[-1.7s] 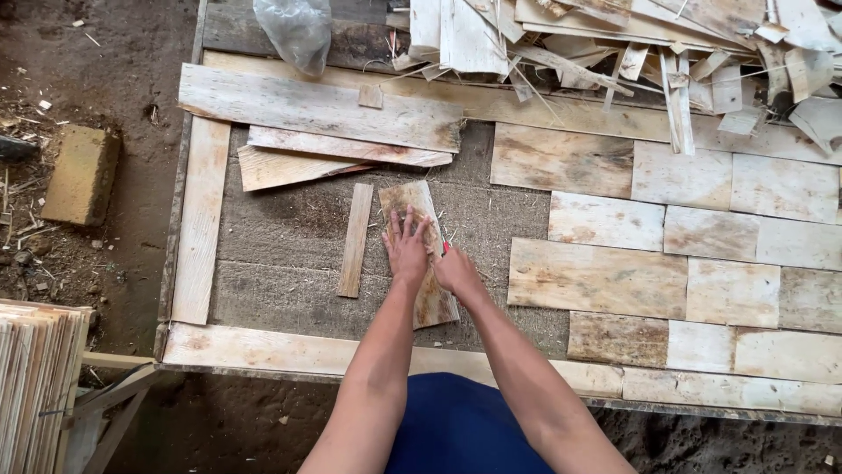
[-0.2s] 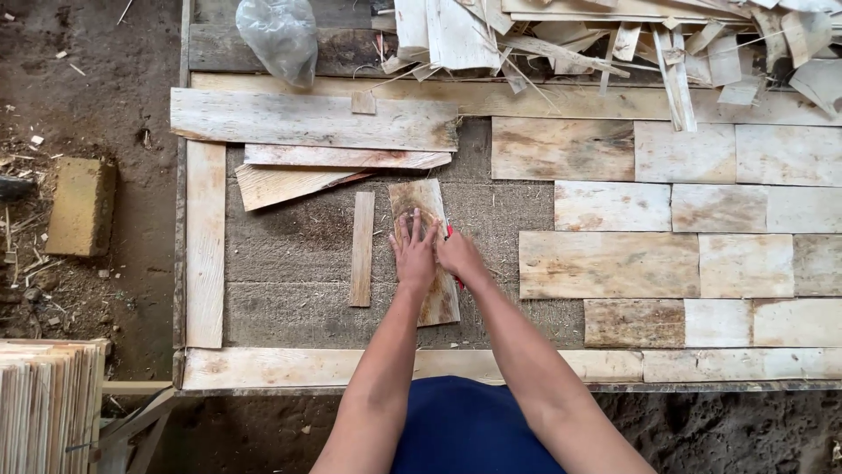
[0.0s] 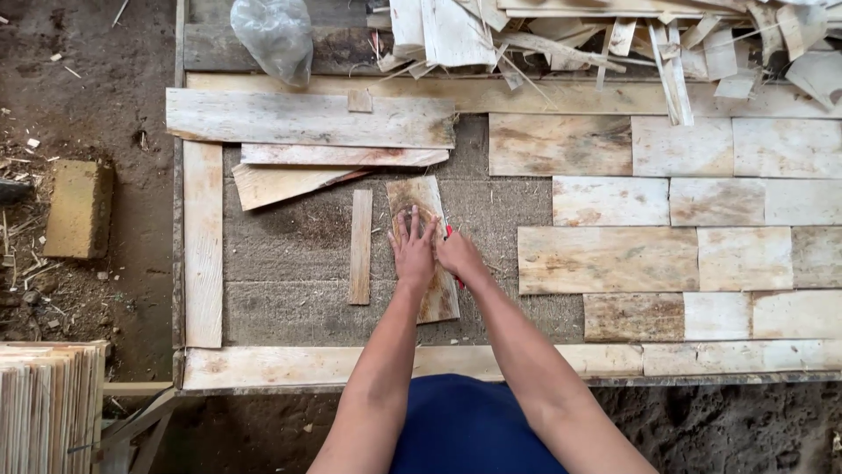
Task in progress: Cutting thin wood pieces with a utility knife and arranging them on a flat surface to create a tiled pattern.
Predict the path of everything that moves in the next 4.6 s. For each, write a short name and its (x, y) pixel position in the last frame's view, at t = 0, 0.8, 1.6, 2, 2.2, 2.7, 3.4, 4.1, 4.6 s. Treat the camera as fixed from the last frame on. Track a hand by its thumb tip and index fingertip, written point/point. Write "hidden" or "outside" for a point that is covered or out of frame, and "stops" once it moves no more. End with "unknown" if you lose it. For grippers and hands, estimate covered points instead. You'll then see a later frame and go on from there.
red utility knife: (453, 248) (462, 279) (449, 233) (452, 246) (453, 255) (460, 254) (450, 234) (470, 296) (469, 312)
left hand: (429, 254)/(435, 219) (435, 256)/(433, 218) (434, 257)/(432, 221) (428, 251)/(433, 219) (429, 252)/(433, 221) (430, 255)/(434, 219) (431, 257)/(433, 220) (431, 259)/(427, 223) (410, 281)/(396, 263)
right hand: (435, 244)/(443, 251) (447, 280)/(454, 285) (428, 235)/(440, 241) (437, 243)/(442, 252) (436, 254)/(444, 262) (444, 255)/(450, 262) (431, 238)/(441, 242) (456, 298)/(460, 305) (448, 321)/(460, 313)

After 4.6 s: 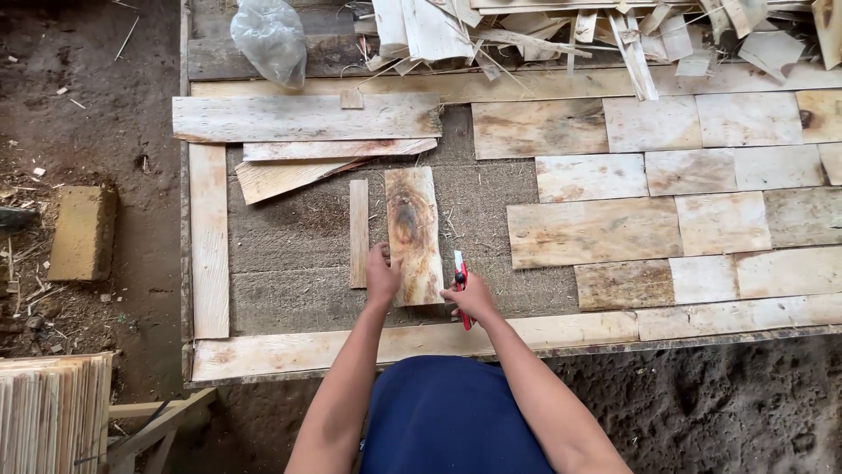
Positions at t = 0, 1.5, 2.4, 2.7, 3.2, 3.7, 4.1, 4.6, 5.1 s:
thin wood piece with a brown knot: (414, 236) (400, 221) (401, 222) (401, 221) (404, 223) (404, 227) (407, 227) (404, 226) (410, 221)
red utility knife: (462, 284) (445, 264) (447, 260) (444, 259) (453, 282) (473, 301) (464, 286) (458, 287) (465, 271)
left hand: (403, 262)/(389, 245) (429, 266)/(425, 233) (432, 266)/(426, 236) (430, 265)/(427, 233) (433, 266)/(426, 233) (430, 268)/(423, 237) (398, 275)/(391, 257) (396, 272)/(391, 257) (392, 276)/(414, 253)
right hand: (442, 294)/(453, 287) (430, 265)/(442, 264) (436, 259)/(448, 258) (432, 260)/(444, 260) (443, 285)/(453, 284) (460, 302)/(464, 309) (448, 289)/(456, 289) (439, 286)/(445, 285) (449, 268)/(452, 264)

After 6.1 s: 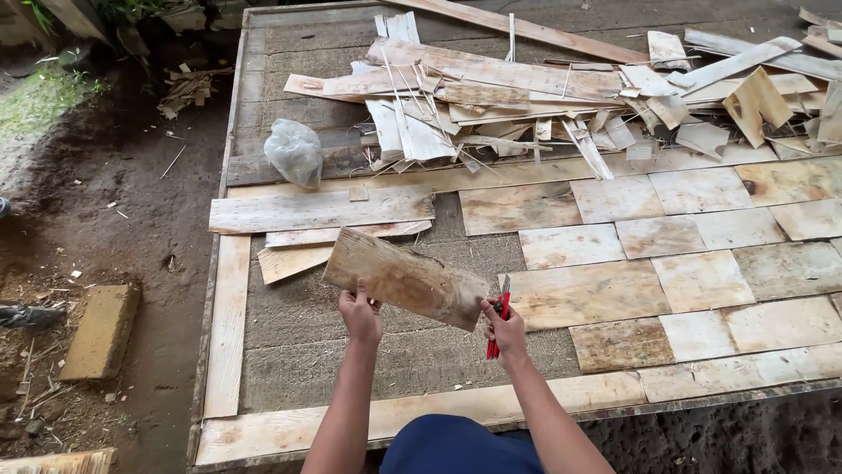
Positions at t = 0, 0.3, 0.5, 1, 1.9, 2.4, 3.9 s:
thin wood piece with a brown knot: (407, 279) (407, 284) (408, 294) (408, 304) (404, 306) (399, 290) (414, 313)
red utility knife: (500, 313) (498, 309) (494, 297) (461, 295) (473, 303) (486, 312) (507, 301)
left hand: (360, 278)/(361, 280) (363, 285)/(364, 288) (369, 284)/(368, 287) (372, 286)/(372, 287) (364, 290)/(364, 292) (355, 296)/(350, 294) (360, 298)/(355, 300)
right hand: (481, 300)/(485, 305) (474, 296)/(487, 297) (458, 310)/(488, 291) (430, 319)/(452, 296) (450, 310)/(461, 307) (464, 305)/(472, 309) (480, 298)/(494, 292)

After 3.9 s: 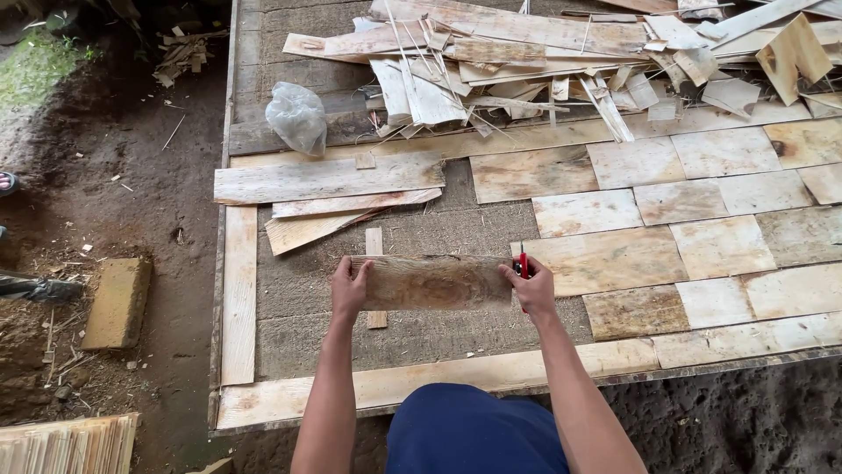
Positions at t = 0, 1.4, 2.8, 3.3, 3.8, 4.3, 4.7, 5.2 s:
thin wood piece with a brown knot: (429, 282) (429, 280) (455, 287) (436, 291) (419, 288) stops
red utility knife: (524, 269) (497, 267) (554, 281) (535, 271) (519, 262) (487, 257) (480, 258) (481, 272)
left hand: (374, 267)/(368, 269) (391, 267)/(380, 268) (397, 273)/(389, 273) (385, 293)/(369, 294) (372, 292)/(337, 289) (461, 279)/(461, 255) stops
right hand: (496, 266)/(510, 260) (471, 277)/(516, 255) (534, 267)/(534, 267) (513, 257)/(510, 262) (496, 249)/(499, 254) (470, 264)/(479, 263) (464, 265)/(477, 266) (472, 281)/(481, 282)

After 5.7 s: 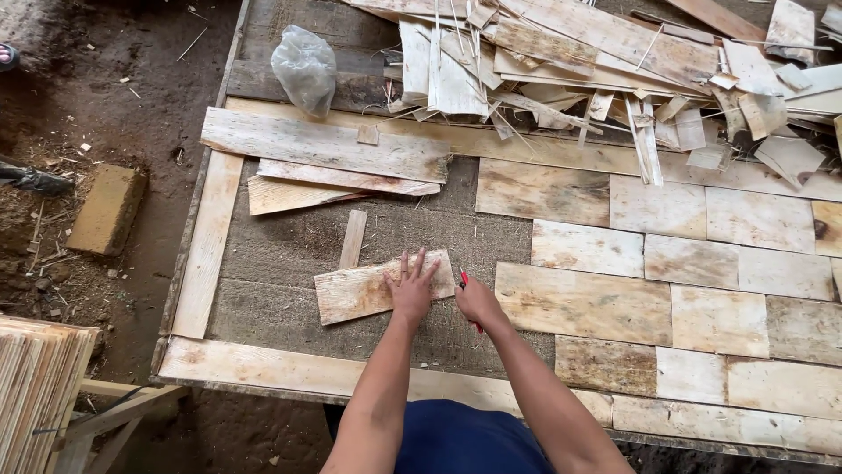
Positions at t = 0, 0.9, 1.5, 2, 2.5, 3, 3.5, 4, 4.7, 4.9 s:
thin wood piece with a brown knot: (384, 287) (384, 287) (387, 289) (408, 296) (450, 271) (455, 268) (450, 262) (442, 292) (445, 270) (439, 275)
red utility knife: (467, 291) (462, 301) (480, 323) (490, 303) (533, 297) (545, 301) (534, 311) (510, 310) (492, 297) (492, 297)
left hand: (430, 291)/(439, 265) (430, 294)/(438, 265) (436, 309)/(436, 262) (450, 325)/(454, 270) (379, 267)/(362, 253) (376, 266)/(373, 253) (370, 253)/(369, 241) (388, 229)/(388, 223) (417, 269)/(419, 255) (415, 272)/(418, 257)
right hand: (452, 292)/(460, 297) (449, 302)/(458, 305) (467, 314)/(468, 322) (465, 299)/(475, 299) (517, 285)/(523, 287) (530, 284)/(534, 287) (508, 304)/(520, 300) (485, 300)/(489, 299) (468, 293)/(477, 289) (471, 287)/(475, 286)

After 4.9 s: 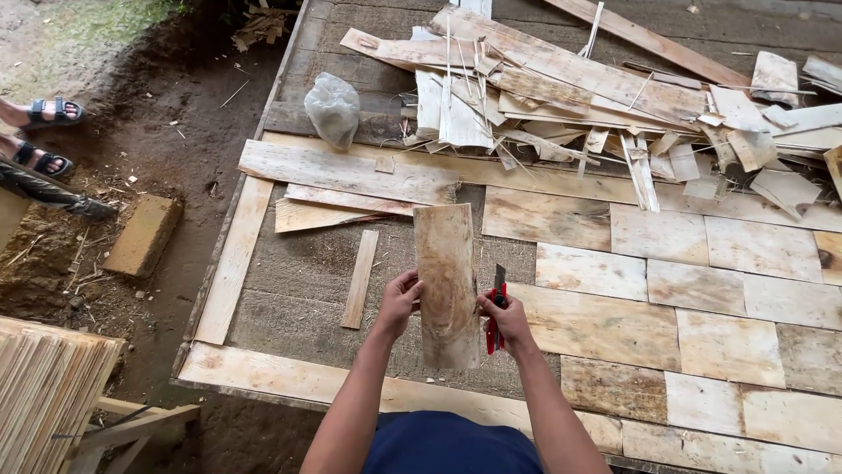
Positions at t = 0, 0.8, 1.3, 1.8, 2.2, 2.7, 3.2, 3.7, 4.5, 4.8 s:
thin wood piece with a brown knot: (446, 286) (444, 282) (419, 307) (430, 289) (423, 293) (419, 293) (416, 291) stops
red utility knife: (496, 308) (490, 311) (499, 287) (490, 312) (474, 325) (466, 325) (449, 275) (436, 274) (441, 296) (443, 302)
left hand: (423, 282)/(427, 269) (429, 284)/(425, 267) (406, 296)/(419, 295) (424, 278)/(409, 249) (426, 299)/(407, 269) (417, 302)/(401, 277) (431, 317)/(421, 276) stops
right hand: (476, 298)/(480, 298) (467, 304)/(473, 301) (469, 295)/(486, 277) (465, 314)/(469, 311) (447, 323)/(457, 322) (447, 333)/(455, 332) (435, 276)/(441, 283) (419, 276)/(434, 278) (429, 297)/(443, 304) (431, 305)/(444, 310)

